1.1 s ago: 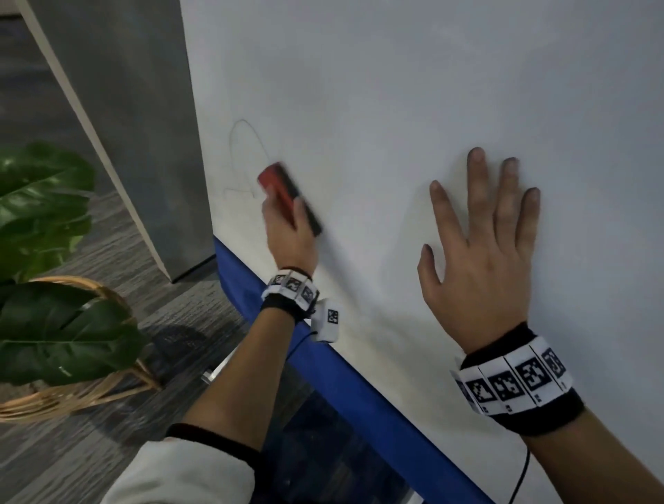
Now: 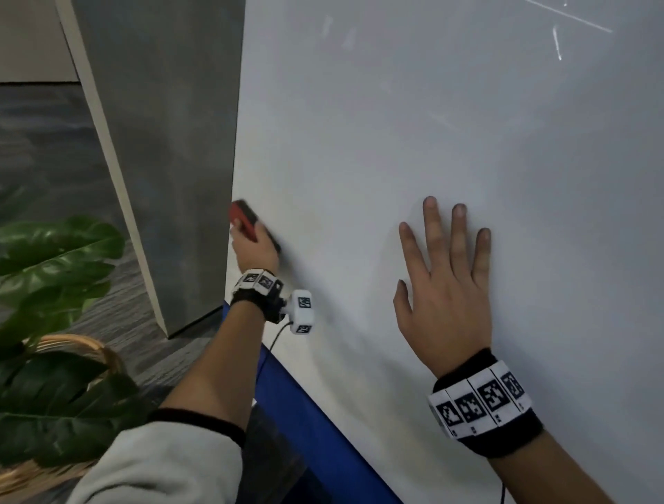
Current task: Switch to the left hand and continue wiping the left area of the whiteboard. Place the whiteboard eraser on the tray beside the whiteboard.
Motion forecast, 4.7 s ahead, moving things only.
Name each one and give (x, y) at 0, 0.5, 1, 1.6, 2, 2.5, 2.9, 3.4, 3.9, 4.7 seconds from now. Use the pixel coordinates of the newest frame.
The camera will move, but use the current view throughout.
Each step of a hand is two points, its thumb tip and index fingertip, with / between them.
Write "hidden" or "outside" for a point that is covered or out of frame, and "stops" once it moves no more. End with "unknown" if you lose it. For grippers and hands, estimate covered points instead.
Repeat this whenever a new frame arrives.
red and black whiteboard eraser: (254, 227) (255, 230) (253, 237) (298, 361) (323, 172) (403, 407) (356, 403) (400, 464) outside outside
left hand: (261, 221)/(243, 217) (262, 227)/(243, 220) (253, 239)/(240, 235) (296, 349)/(283, 355) (332, 179)/(305, 163) (423, 404)/(382, 373) (358, 395)/(345, 398) (403, 453)/(380, 438) outside outside
right hand: (412, 276)/(415, 219) (413, 273)/(412, 220) (410, 273)/(411, 221) (414, 281)/(412, 228) (450, 338)/(460, 277) outside outside outside outside outside

